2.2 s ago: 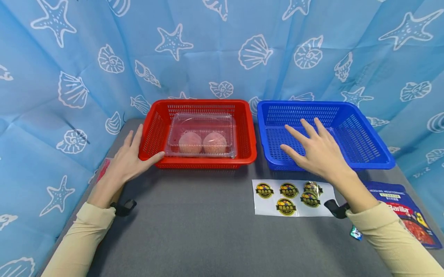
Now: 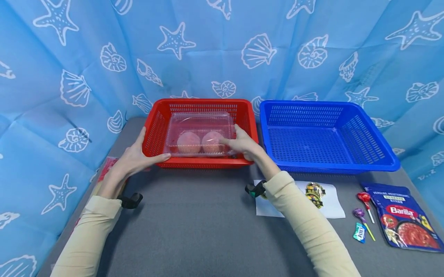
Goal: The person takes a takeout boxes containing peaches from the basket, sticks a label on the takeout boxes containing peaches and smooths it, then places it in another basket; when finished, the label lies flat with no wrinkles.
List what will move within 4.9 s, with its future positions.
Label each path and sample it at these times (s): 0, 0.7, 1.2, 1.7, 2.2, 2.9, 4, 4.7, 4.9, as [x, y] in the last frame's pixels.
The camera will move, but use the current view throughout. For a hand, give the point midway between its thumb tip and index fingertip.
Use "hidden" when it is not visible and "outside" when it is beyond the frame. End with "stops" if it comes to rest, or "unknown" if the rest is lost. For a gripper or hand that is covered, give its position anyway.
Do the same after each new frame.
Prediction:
clear plastic box of peaches: [200, 135] [195, 134] [195, 132] [195, 120] [198, 130] [207, 181] [209, 208] stops
right hand: [227, 132] [225, 135] [228, 128] [234, 120] [244, 133] [259, 182] [249, 210] stops

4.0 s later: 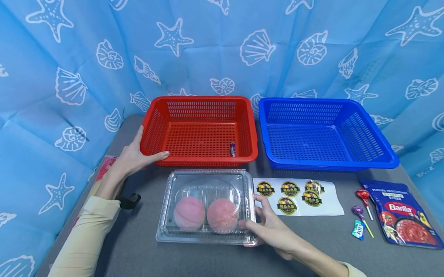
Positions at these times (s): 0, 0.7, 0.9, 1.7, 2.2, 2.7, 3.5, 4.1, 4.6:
left hand: [161, 136] [161, 136] [161, 137] [156, 169] [182, 203] [187, 202] unknown
right hand: [248, 209] [249, 209] [251, 208] [271, 184] [266, 185] [266, 189] stops

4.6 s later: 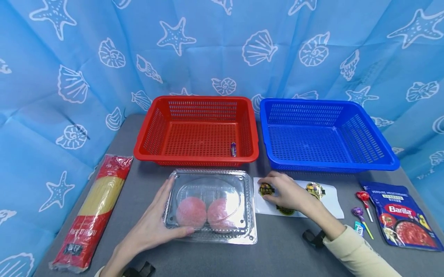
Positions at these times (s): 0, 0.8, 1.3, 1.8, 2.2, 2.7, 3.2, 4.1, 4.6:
round black and gold fruit label: [266, 189] [266, 190] [264, 192] [264, 193] [263, 193] [273, 188] [254, 185] [205, 188] [205, 191]
right hand: [265, 190] [267, 195] [267, 193] [267, 195] [268, 195] [274, 189] [256, 187] [209, 197] [208, 199]

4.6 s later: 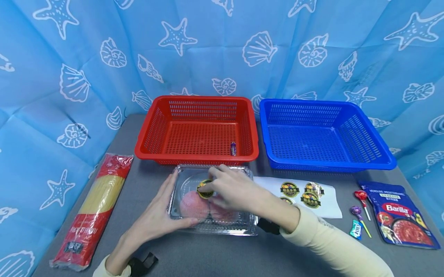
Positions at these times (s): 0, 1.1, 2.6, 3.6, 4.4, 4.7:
right hand: [208, 197] [203, 199] [209, 192] [219, 195] [225, 197] [228, 197]

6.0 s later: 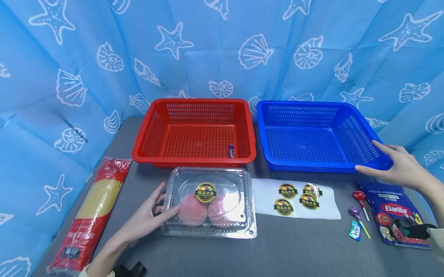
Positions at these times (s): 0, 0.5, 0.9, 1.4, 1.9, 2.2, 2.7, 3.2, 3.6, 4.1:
clear plastic box of peaches: [210, 202] [211, 201] [214, 200] [231, 203] [269, 151] [291, 132] [310, 127] [311, 135] [311, 138] hidden
round black and gold fruit label: [205, 192] [206, 192] [211, 191] [227, 191] [263, 140] [286, 121] [309, 117] [315, 129] [312, 131] hidden
left hand: [175, 193] [177, 198] [180, 199] [192, 198] [227, 154] [252, 134] [282, 127] [293, 132] [291, 135] unknown

